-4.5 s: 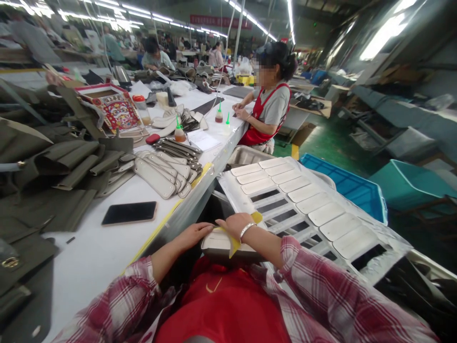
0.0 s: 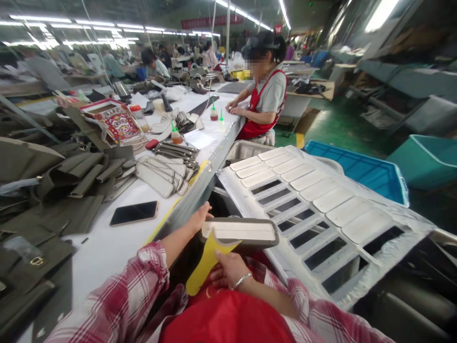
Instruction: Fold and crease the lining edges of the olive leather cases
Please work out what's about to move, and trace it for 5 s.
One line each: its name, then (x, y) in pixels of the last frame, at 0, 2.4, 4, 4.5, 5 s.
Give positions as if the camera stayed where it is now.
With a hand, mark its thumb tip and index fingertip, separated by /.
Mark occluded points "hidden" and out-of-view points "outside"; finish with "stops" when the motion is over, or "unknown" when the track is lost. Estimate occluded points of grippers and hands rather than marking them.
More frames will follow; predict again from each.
olive leather case with white lining: (240, 234) (234, 232) (224, 230) (225, 229) (221, 228)
yellow plastic creasing tool: hidden (207, 247) (208, 196) (204, 199) (204, 199)
left hand: (208, 204)/(211, 210) (202, 205)/(210, 207) (196, 223)/(203, 216) stops

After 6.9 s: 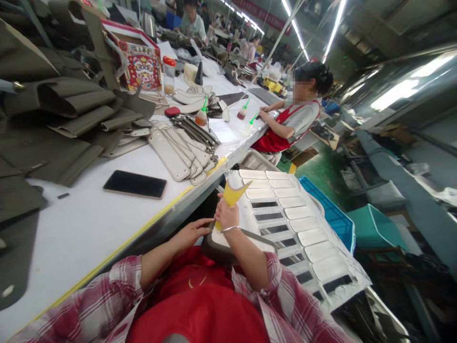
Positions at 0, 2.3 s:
olive leather case with white lining: (239, 248) (250, 250)
yellow plastic creasing tool: (228, 202) (281, 277)
left hand: (211, 230)/(217, 221) (221, 230)/(224, 220)
right hand: (220, 198)/(220, 196) (280, 275)/(283, 276)

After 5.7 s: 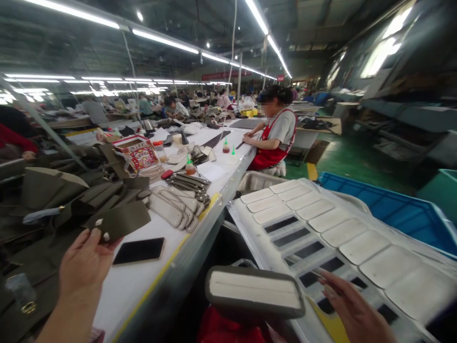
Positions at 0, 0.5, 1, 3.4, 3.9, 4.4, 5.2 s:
olive leather case with white lining: (255, 295) (255, 295) (255, 295) hidden hidden hidden (251, 309)
yellow plastic creasing tool: (330, 322) (331, 323) (334, 308) (339, 324) (338, 322) (338, 321) outside
olive oval leather panel with studs: hidden (242, 293) (254, 273) (275, 276) (269, 277) (269, 278) (257, 272)
right hand: (322, 288)/(317, 273) (311, 300)/(297, 321) (296, 287)/(302, 303) (299, 293)/(307, 306) (298, 294)/(306, 306) (299, 294)/(306, 306) (294, 289)/(298, 287)

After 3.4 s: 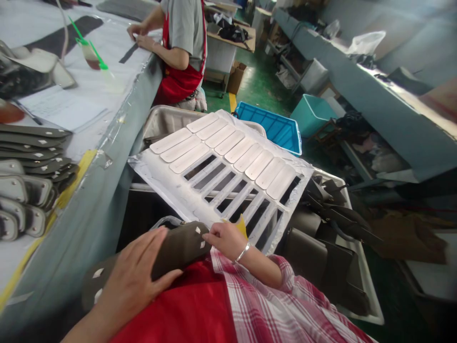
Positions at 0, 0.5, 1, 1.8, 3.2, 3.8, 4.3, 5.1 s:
olive leather case with white lining: hidden hidden hidden (161, 273) (161, 275) hidden hidden (143, 283)
yellow plastic creasing tool: (241, 228) (241, 227) (241, 226) (249, 251) (240, 238) (238, 223) stops
olive oval leather panel with studs: (154, 259) (148, 262) (149, 261) (155, 256) (151, 258) (141, 261) (135, 265) (139, 262)
left hand: (183, 266)/(176, 228) (202, 254)/(198, 225) (203, 251)/(199, 226) (69, 284)/(67, 290) (67, 294)/(65, 309) (73, 293)/(68, 287) (70, 298)/(63, 287) (76, 289)/(85, 268)
right hand: (205, 236)/(212, 242) (204, 237)/(212, 241) (205, 237)/(213, 241) (201, 234)/(206, 229) (194, 235)/(201, 229) (89, 316)/(82, 267) (91, 310)/(82, 268) (139, 293)/(127, 246)

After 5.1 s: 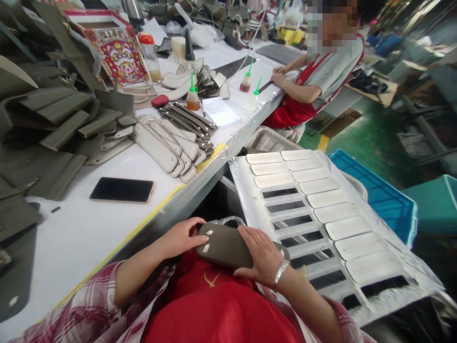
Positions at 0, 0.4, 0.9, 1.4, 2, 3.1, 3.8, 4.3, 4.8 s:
olive leather case with white lining: (232, 266) (243, 266) (241, 264) (239, 267) (245, 265) (248, 280) (238, 279) (238, 278) hidden
olive oval leather panel with studs: (239, 248) (245, 251) (244, 248) (243, 252) (247, 252) (251, 266) (243, 259) (245, 263) hidden
left hand: (206, 237)/(206, 225) (227, 269)/(236, 230) (227, 264)/(236, 231) (225, 265)/(237, 237) (243, 270)/(247, 240) (252, 258)/(248, 249) (234, 212)/(236, 217) (248, 248)/(235, 243) unknown
right hand: (235, 273)/(238, 230) (258, 278)/(261, 238) (259, 276)/(261, 238) (258, 283)/(254, 246) (253, 277)/(258, 241) (255, 252)/(260, 251) (267, 236)/(262, 242) (259, 246)/(263, 254) unknown

